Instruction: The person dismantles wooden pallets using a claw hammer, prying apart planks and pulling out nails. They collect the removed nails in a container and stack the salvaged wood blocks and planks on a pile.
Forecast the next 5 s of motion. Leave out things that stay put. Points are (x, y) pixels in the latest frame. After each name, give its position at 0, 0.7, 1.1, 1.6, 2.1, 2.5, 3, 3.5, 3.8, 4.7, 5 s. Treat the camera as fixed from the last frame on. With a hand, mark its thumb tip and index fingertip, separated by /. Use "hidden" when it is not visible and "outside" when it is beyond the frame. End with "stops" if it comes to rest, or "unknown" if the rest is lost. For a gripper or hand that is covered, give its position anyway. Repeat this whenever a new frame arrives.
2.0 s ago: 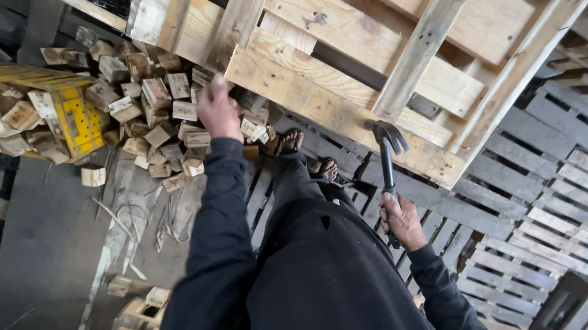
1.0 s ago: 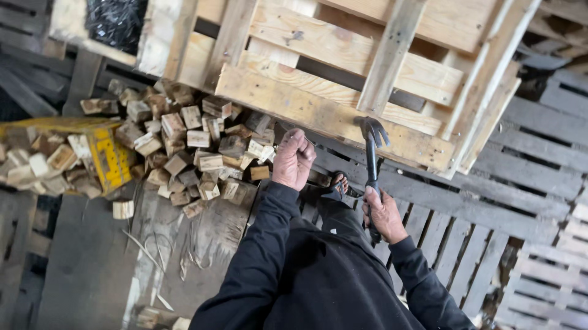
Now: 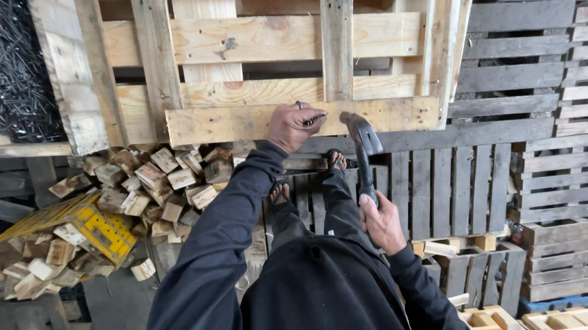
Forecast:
black claw hammer: (364, 163) (378, 180) (300, 184) (306, 189) (358, 167) (410, 189) (352, 155) (365, 153) (430, 146) (359, 139) (355, 139)
handful of dark nails: (311, 120) (290, 99) hidden hidden hidden hidden hidden hidden hidden hidden (262, 127)
left hand: (324, 119)/(325, 114) (301, 90)/(302, 83) (317, 91)/(307, 93) (315, 94)/(305, 96) (299, 80)/(291, 86) (297, 75)/(289, 79) (297, 76)/(291, 73) (297, 77)/(287, 71) (295, 77)/(286, 71) (250, 64)/(253, 64) (255, 112)/(262, 115)
right hand: (364, 198)/(363, 207) (372, 219)/(378, 221) (311, 204)/(321, 189) (329, 221)/(336, 207) (351, 203)/(353, 212) (357, 198)/(356, 200) (357, 185)/(362, 188) (363, 180)/(364, 190) (381, 183)/(378, 183) (364, 180)/(362, 188) (358, 171)/(360, 183)

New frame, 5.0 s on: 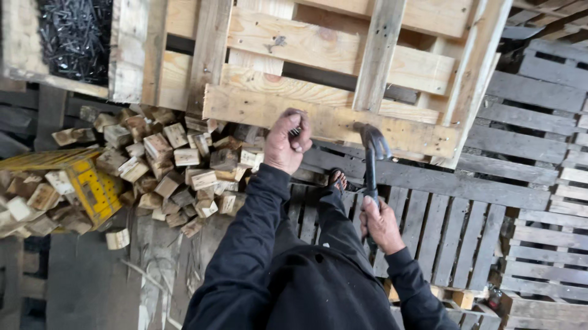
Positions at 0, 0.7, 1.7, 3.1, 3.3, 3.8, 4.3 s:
black claw hammer: (370, 167) (371, 174) (370, 162) (390, 113) (371, 179) (340, 170) (395, 165)
handful of dark nails: (295, 132) (312, 121) hidden hidden hidden hidden hidden
left hand: (293, 117)/(298, 121) (325, 119)/(324, 114) (297, 72)/(294, 80) (307, 70)/(298, 80) (316, 76)/(306, 86) (338, 97)/(326, 97) (314, 72)/(305, 81)
right hand: (367, 197)/(365, 209) (366, 209)/(362, 218) (364, 197)/(362, 204) (396, 165)/(387, 174) (381, 213)/(388, 206) (376, 188)/(386, 171) (385, 212)/(382, 204)

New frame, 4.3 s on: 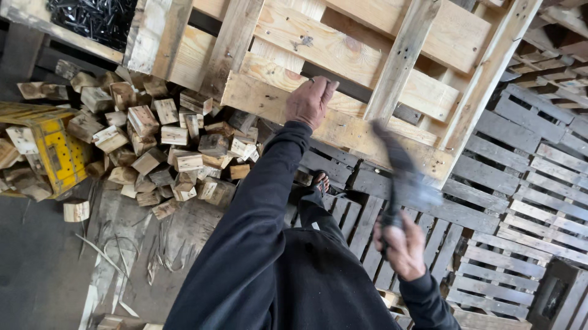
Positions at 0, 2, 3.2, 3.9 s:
black claw hammer: (398, 183) (525, 258) (375, 133) (353, 71)
yellowish wooden plank: (338, 129) (338, 129) (338, 129) (326, 115)
left hand: (336, 84)/(325, 90) (335, 80)/(324, 89) (325, 58)/(320, 62) (226, 89)/(226, 89)
right hand: (380, 224)/(377, 216) (473, 286)/(435, 242) (379, 166)/(375, 176) (333, 132)/(326, 123)

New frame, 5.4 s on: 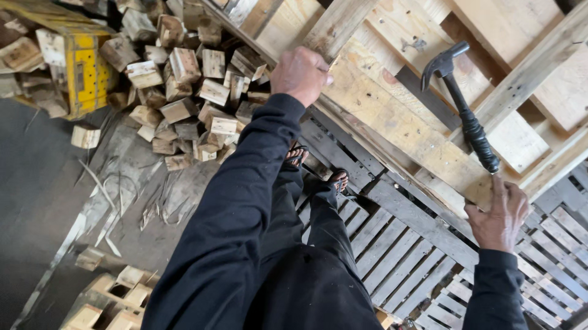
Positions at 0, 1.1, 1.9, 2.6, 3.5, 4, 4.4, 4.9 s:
yellowish wooden plank: (415, 139) (418, 151) (418, 157) (418, 152) (418, 154) (421, 145) stops
handful of dark nails: hidden hidden (289, 136) hidden hidden (287, 129) (338, 146) (375, 161)
left hand: (329, 77)/(324, 73) (303, 50)/(307, 56) (287, 110)/(303, 103) (318, 114)/(339, 55) (320, 108)/(343, 56) (282, 107)/(293, 115) (328, 124)/(341, 126) (361, 134)/(372, 134)
right hand: (467, 207)/(497, 176) (337, 110)/(347, 98) (336, 119)/(344, 109) (335, 121)/(343, 113) (335, 123)/(340, 119) (327, 156)/(349, 128) (358, 178)/(365, 166) (396, 177)/(396, 173)

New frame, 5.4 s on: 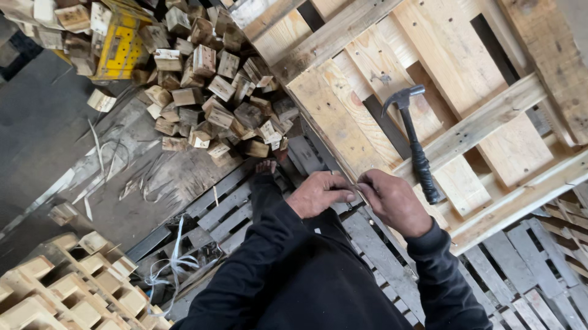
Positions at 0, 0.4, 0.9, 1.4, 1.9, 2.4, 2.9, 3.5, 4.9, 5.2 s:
black claw hammer: (413, 138) (413, 138) (415, 143) (383, 156) (361, 134) (367, 127) (383, 119) (369, 102) (359, 104) (545, 103)
handful of dark nails: (338, 188) (322, 144) (304, 94) (305, 96) hidden hidden hidden hidden hidden hidden
left hand: (354, 198)/(355, 191) (331, 170)/(336, 161) (310, 85)/(308, 82) (312, 87)/(308, 81) (318, 87)/(316, 80) (317, 88)/(316, 82) (279, 65)/(281, 71) (280, 61)/(275, 64) (274, 56)/(274, 64) (277, 60)/(279, 72)
right hand: (359, 187)/(362, 184) (341, 169)/(346, 165) (415, 171)/(434, 171) (367, 196)/(373, 193) (359, 168)/(363, 169) (366, 166)/(370, 169) (369, 150)/(370, 154) (377, 140)/(377, 143) (367, 128)/(375, 139) (439, 134)/(430, 115)

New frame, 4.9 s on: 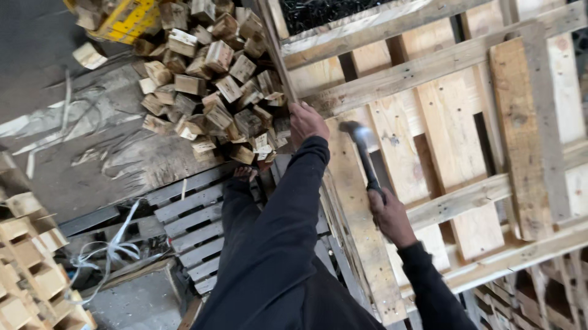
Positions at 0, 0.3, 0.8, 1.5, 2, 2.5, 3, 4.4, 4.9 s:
black claw hammer: (367, 165) (527, 237) (352, 177) (341, 225) (329, 230) (326, 230) (346, 251) (398, 328) outside
handful of dark nails: hidden hidden hidden (284, 164) (327, 154) hidden hidden hidden hidden
left hand: (302, 97)/(298, 102) (304, 101)/(301, 111) (309, 107)/(307, 103) (292, 150)/(291, 156) (337, 158)/(340, 152) (330, 164)/(333, 162) (344, 124)/(344, 123) (359, 132)/(349, 134) (360, 127)/(347, 131)
right hand: (369, 190)/(373, 201) (442, 233)/(435, 210) (349, 206)/(348, 216) (321, 248)/(312, 253) (306, 253)/(299, 259) (300, 255)/(297, 255) (307, 272)/(306, 264) (367, 324)/(369, 308) outside/(383, 306)

